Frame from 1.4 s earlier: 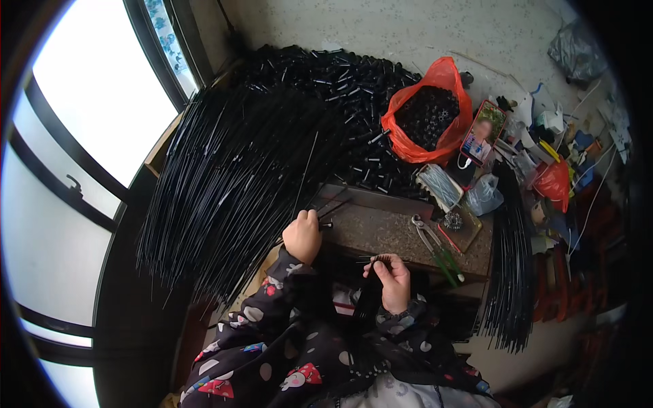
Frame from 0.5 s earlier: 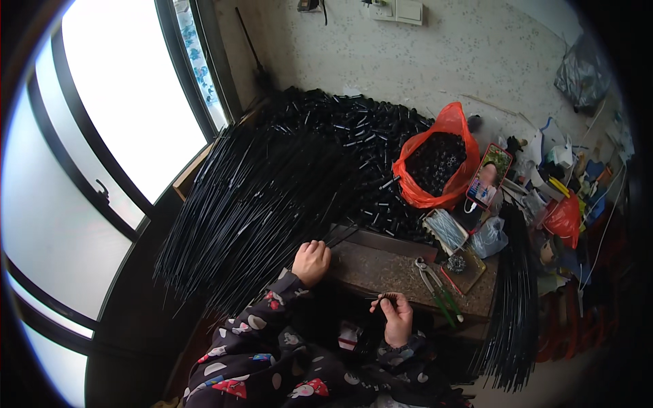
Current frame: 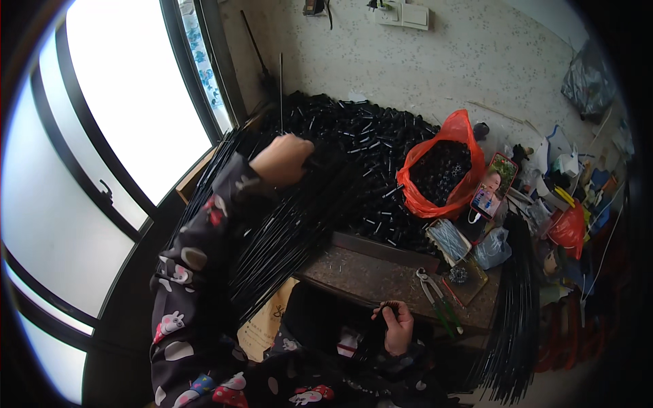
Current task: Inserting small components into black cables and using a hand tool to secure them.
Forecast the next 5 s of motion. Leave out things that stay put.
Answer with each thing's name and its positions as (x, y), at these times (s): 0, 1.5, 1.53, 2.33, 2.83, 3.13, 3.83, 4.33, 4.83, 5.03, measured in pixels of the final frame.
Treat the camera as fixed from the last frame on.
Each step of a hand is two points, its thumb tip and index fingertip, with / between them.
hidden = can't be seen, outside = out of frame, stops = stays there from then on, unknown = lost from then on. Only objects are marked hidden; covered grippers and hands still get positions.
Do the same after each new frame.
bundle of black umbrella ribs on a wire: (377, 337) (370, 344) (370, 345) (361, 344) (362, 342) (361, 342) (357, 341) stops
black plastic sleeve: hidden (339, 290) (340, 292) (345, 291) (341, 293) (349, 305) (345, 297) (361, 279) (369, 282) (374, 283)
left hand: (304, 165)/(302, 158) (354, 302)/(363, 296) (355, 303)/(364, 297) (362, 306)/(367, 298) (360, 308)/(369, 298) (367, 314)/(369, 298) (358, 313)/(361, 307) (371, 279)/(389, 276) (367, 291)/(379, 278) (366, 297)/(376, 283)
right hand: (386, 307)/(384, 305) (385, 312)/(383, 309) (385, 312)/(384, 309) (375, 313)/(382, 309) (375, 312)/(382, 308) (376, 311)/(381, 307) (370, 317)/(360, 313) (367, 317)/(364, 316) stops

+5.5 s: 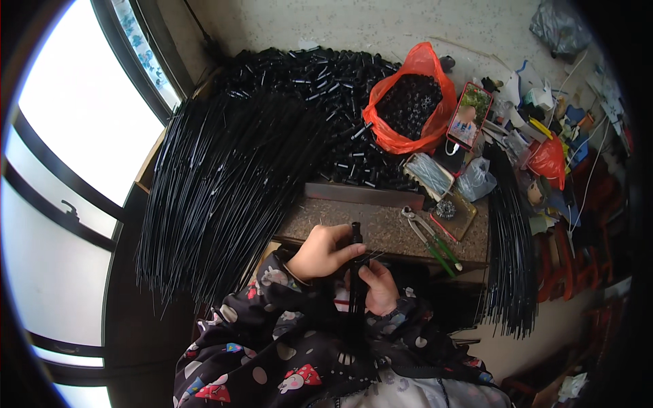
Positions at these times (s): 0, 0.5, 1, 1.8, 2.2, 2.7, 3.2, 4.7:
bundle of black umbrella ribs on a wire: (357, 302) (359, 305) (360, 304) (354, 324) (366, 304) (369, 304) (376, 279) (355, 256)
black plastic umbrella runner: (358, 259) (360, 262) (375, 262) (375, 265) (375, 266) (378, 268) (398, 244) (354, 243)
black plastic sleeve: (356, 235) (358, 241) (376, 241) (380, 244) (382, 246) (386, 248) (405, 225) (352, 228)
left hand: (360, 247)/(351, 242) (358, 262)/(358, 251) (365, 273)/(360, 266) (354, 293)/(356, 285) (370, 285)/(374, 256) (369, 289)/(377, 258) (369, 283)/(366, 226) (370, 262)/(373, 252)
right hand: (363, 266)/(359, 264) (364, 274)/(358, 266) (379, 271)/(366, 263) (372, 299)/(357, 291) (378, 273)/(375, 266) (380, 275)/(374, 268) (389, 258)/(390, 249) (367, 258)/(380, 252)

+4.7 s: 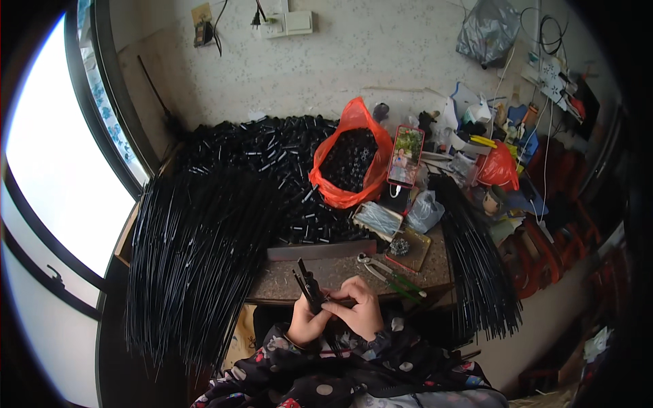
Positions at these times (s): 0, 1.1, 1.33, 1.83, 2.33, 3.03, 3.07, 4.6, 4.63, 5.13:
bundle of black umbrella ribs on a wire: (316, 304) (274, 275) (267, 283) (266, 283) (262, 281) (274, 278) (275, 278) (252, 288) (250, 289) (246, 298)
green-handled pincers: (389, 275) (349, 296) (340, 306) (344, 311) (335, 329) (334, 321) (331, 318) (332, 293) (329, 299) (323, 308)
black plastic umbrella runner: (313, 293) (275, 254) (270, 267) (274, 273) (271, 275) (286, 271) (286, 269) (256, 277) (254, 279) (248, 285)
black plastic sleeve: (309, 280) (275, 244) (270, 259) (275, 264) (273, 267) (290, 262) (289, 260) (253, 261) (251, 264) (242, 271)
left hand: (331, 307)/(331, 298) (316, 306)/(285, 238) (305, 317)/(287, 250) (302, 331)/(295, 268) (290, 335)/(292, 270) (313, 308)/(300, 279) (311, 306)/(299, 280) (262, 297)/(272, 280) (259, 298)/(271, 280) (274, 290)/(277, 281)
right hand: (326, 303)/(336, 297) (381, 323)/(388, 315) (382, 326)/(380, 325) (361, 345)/(354, 332) (358, 349)/(350, 345) (351, 346)/(333, 328) (350, 348)/(333, 330) (381, 315)/(376, 301) (375, 325)/(372, 307) (341, 347)/(337, 317)

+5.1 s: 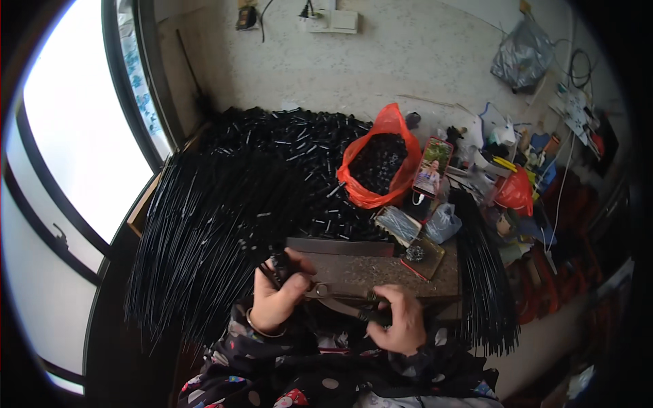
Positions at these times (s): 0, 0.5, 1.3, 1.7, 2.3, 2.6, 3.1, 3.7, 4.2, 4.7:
bundle of black umbrella ribs on a wire: (276, 280) (288, 277) (309, 276) (309, 275) (329, 277) (306, 279) (325, 279) (338, 302) (354, 305) (355, 296)
green-handled pincers: (347, 302) (355, 298) (355, 324) (354, 317) (356, 319) (413, 249) (396, 257) (443, 238) (426, 264) (440, 293)
black plastic umbrella runner: (281, 268) (290, 266) (320, 265) (318, 265) (336, 264) (301, 271) (326, 275) (340, 294) (362, 296) (363, 287)
black plastic sleeve: (278, 254) (286, 253) (325, 255) (322, 254) (337, 255) (294, 264) (323, 269) (343, 283) (368, 288) (369, 279)
left hand: (308, 277)/(310, 268) (316, 276)/(318, 265) (344, 324)/(338, 273) (351, 304)/(334, 273) (367, 288)/(351, 275) (350, 290)/(334, 256) (361, 291)/(351, 264) (370, 314)/(365, 291) (388, 320)/(375, 274) (384, 315)/(373, 264)
right hand: (356, 342)/(357, 313) (378, 318)/(378, 293) (359, 359)/(352, 342) (354, 345)/(346, 332) (345, 351)/(344, 349) (406, 273)/(408, 271) (415, 267)/(414, 259) (426, 255)/(434, 251) (372, 306)/(381, 296) (362, 304)/(381, 292)

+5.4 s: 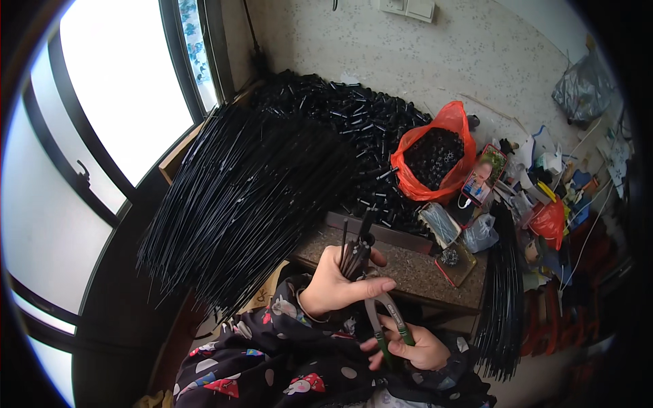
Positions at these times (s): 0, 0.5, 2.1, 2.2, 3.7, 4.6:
bundle of black umbrella ribs on a wire: (353, 264) (361, 270) (451, 311) (454, 312) (441, 275) (370, 279)
green-handled pincers: (385, 317) (396, 316) (427, 276) stops
black plastic umbrella runner: (362, 250) (373, 263) (365, 302) (369, 305) hidden hidden
black plastic sleeve: (367, 240) (380, 256) (351, 299) (355, 304) hidden hidden
left hand: (390, 287)/(382, 263) (392, 288)/(379, 273) (340, 284)/(357, 288) (343, 290)/(359, 296) (415, 167)/(416, 163) (366, 269)/(367, 256)
right hand: (390, 341)/(373, 319) (399, 337)/(396, 325) (552, 309)/(545, 286) (548, 310)/(539, 287) (463, 256)/(460, 253) (383, 267)/(376, 260)

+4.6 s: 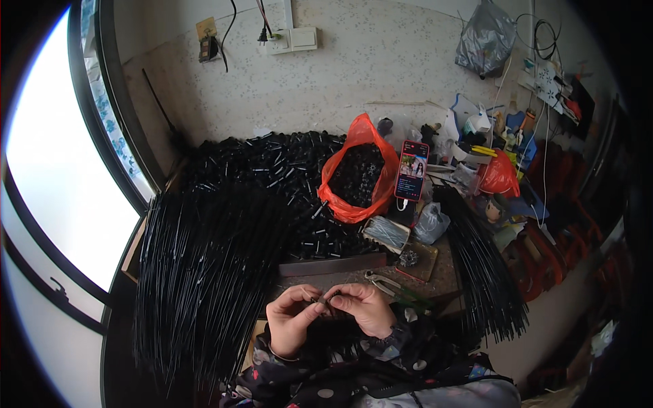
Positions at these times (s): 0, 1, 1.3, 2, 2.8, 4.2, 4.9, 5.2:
bundle of black umbrella ribs on a wire: (325, 314) (347, 340) (348, 336) (364, 325) (363, 324) (334, 334) (337, 333) (297, 315)
green-handled pincers: (393, 289) (393, 289) (393, 289) (393, 289) (393, 289) (393, 289) (385, 296) (364, 308)
small black notched cap: (321, 301) (344, 325) (344, 321) (368, 299) (367, 306) (332, 319) (336, 327) (298, 303)
left hand: (319, 308)/(315, 296) (332, 327)/(337, 319) (330, 323)/(334, 315) (344, 314)/(336, 307) (357, 317)/(353, 311) (326, 323)/(346, 320) (354, 329)/(356, 326) (286, 284)/(316, 272)
right hand: (332, 300)/(325, 296) (353, 329)/(355, 317) (351, 328)/(354, 316) (369, 307)/(362, 293) (370, 316)/(367, 296) (346, 330)/(356, 304) (399, 316)/(395, 299) (386, 341)/(385, 332)

